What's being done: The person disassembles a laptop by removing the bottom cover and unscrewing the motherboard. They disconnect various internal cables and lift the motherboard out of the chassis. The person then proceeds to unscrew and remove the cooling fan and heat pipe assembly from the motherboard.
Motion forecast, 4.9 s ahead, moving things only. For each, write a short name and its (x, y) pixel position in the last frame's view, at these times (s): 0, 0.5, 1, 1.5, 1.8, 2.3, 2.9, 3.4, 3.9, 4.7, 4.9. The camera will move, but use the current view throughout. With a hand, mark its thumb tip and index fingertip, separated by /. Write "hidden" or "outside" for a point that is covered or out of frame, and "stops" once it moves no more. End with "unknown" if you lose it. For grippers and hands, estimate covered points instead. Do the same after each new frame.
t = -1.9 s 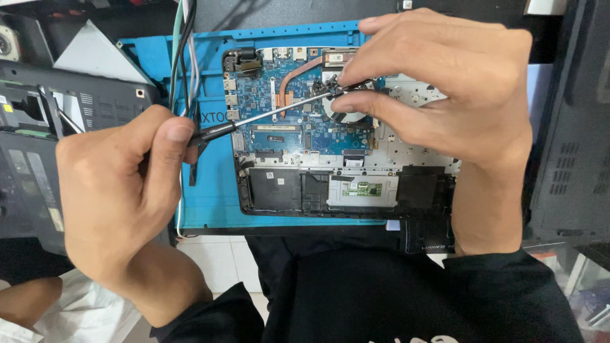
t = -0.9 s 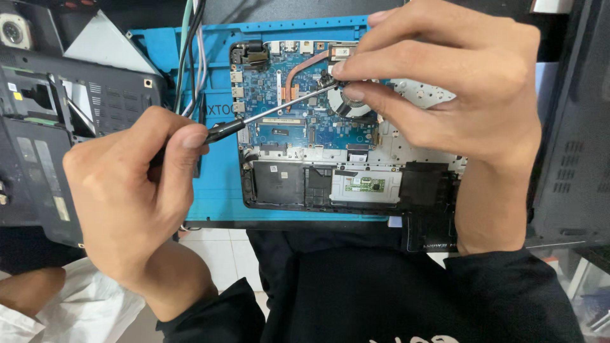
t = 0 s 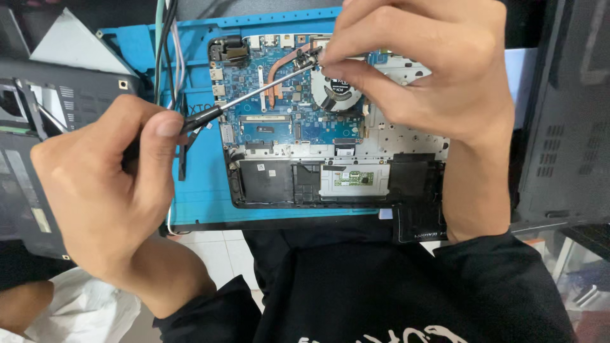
black-handled screwdriver with screws clinging to its tip: (204, 116) (202, 83) (135, 79) (169, 85) (184, 76) (178, 79) (144, 64) (174, 59) (194, 58) (170, 56) (163, 55)
left hand: (171, 106)/(169, 127) (215, 193)/(165, 103) (192, 206)/(121, 78) (202, 200)/(155, 85) (210, 195)/(166, 75) (193, 149)/(162, 85) (145, 73)/(105, 79) (165, 65)/(140, 56) (133, 89)/(128, 70) (145, 77)/(145, 55) (116, 70)/(109, 58)
right hand: (347, 70)/(338, 58) (359, 55)/(354, 44) (355, 48)/(350, 38) (353, 41)/(353, 30) (352, 38)/(355, 33) (329, 37)/(332, 15) (280, 134)/(245, 74) stops

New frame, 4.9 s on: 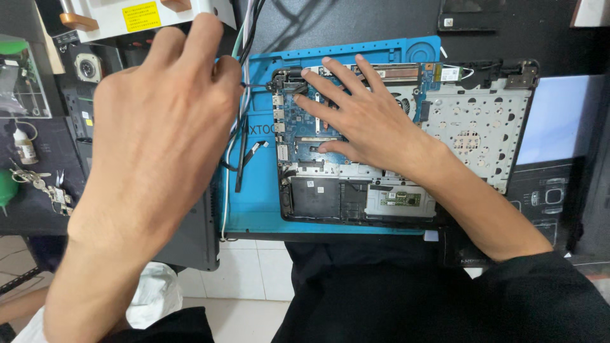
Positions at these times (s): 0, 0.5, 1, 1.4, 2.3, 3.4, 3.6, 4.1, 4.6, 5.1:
black-handled screwdriver with screws clinging to its tip: (243, 86) (198, 163) (200, 190) (197, 201) (174, 216) (215, 186) (200, 119) (221, 92) (234, 92) (236, 91)
left hand: (207, 97)/(205, 88) (180, 169)/(165, 160) (187, 195)/(167, 183) (187, 199)/(170, 189) (163, 213)/(142, 205) (194, 219)/(183, 191) (187, 138)/(165, 141) (199, 96)/(192, 99) (237, 120)/(204, 94) (243, 110)/(199, 83)
right hand: (323, 152)/(298, 101) (318, 149)/(315, 133) (319, 183)/(317, 158) (320, 191)/(318, 169) (338, 173)/(335, 170) (318, 143)/(322, 130) (319, 142)/(300, 84) (313, 142)/(295, 94) stops

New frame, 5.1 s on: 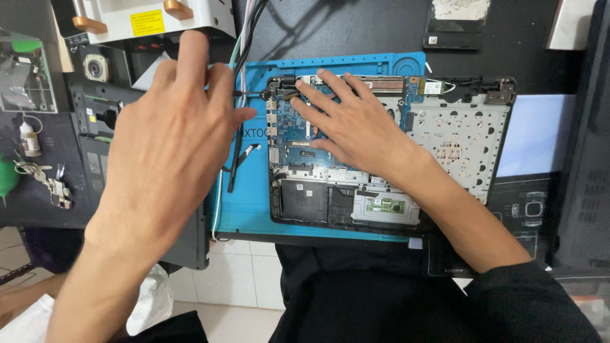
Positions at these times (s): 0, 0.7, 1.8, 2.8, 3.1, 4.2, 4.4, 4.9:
black-handled screwdriver with screws clinging to its tip: (237, 94) (183, 131) (197, 181) (203, 179) (201, 172) (202, 168) (206, 170) (171, 166)
left hand: (243, 112)/(203, 85) (164, 129)/(144, 136) (179, 177)/(164, 179) (191, 179)/(173, 175) (190, 168)/(167, 168) (204, 173)/(176, 165) (202, 175)/(177, 168) (149, 185)/(128, 171)
right hand: (314, 148)/(295, 100) (313, 132)/(309, 101) (310, 183)/(316, 161) (312, 163)/(312, 152) (312, 143)/(304, 137) (305, 126)/(302, 124) (313, 118)/(313, 118) (319, 114)/(329, 100)

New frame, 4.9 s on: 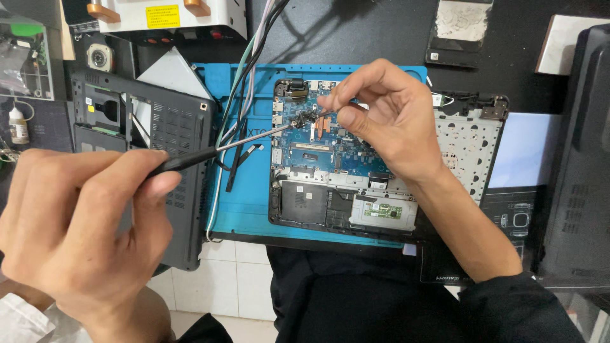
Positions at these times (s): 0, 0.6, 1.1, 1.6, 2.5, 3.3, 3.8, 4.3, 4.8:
black-handled screwdriver with screws clinging to its tip: (193, 158) (206, 161) (232, 99) (239, 99) (255, 95) (275, 94) (269, 95) (274, 93) (267, 95)
left hand: (171, 176)/(151, 160) (199, 169)/(175, 154) (227, 110)/(206, 111) (238, 109)/(209, 108) (265, 115)/(222, 100) (243, 109)/(242, 100) (233, 100)/(231, 93) (246, 102)/(244, 86) (232, 100)/(235, 83)
right hand: (337, 116)/(346, 103) (328, 117)/(335, 98) (315, 156)/(301, 106) stops

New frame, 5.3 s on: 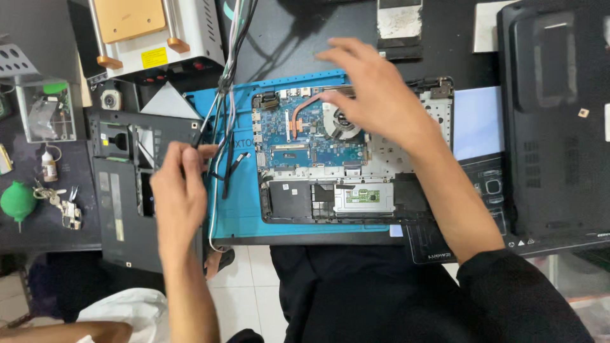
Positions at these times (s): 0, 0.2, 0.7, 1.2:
black-handled screwdriver with screws clinging to its tip: (199, 136) (220, 142) (218, 139) (222, 131)
open laptop chassis with blue motherboard: (355, 152) (355, 152) (338, 149) (341, 133)
left hand: (189, 148)/(198, 158) (219, 155)/(233, 153) (223, 155)/(237, 166) (222, 140)/(239, 151)
right hand: (325, 100)/(325, 58) (416, 93)/(438, 52) (428, 134)/(451, 90) (437, 118)/(455, 71)

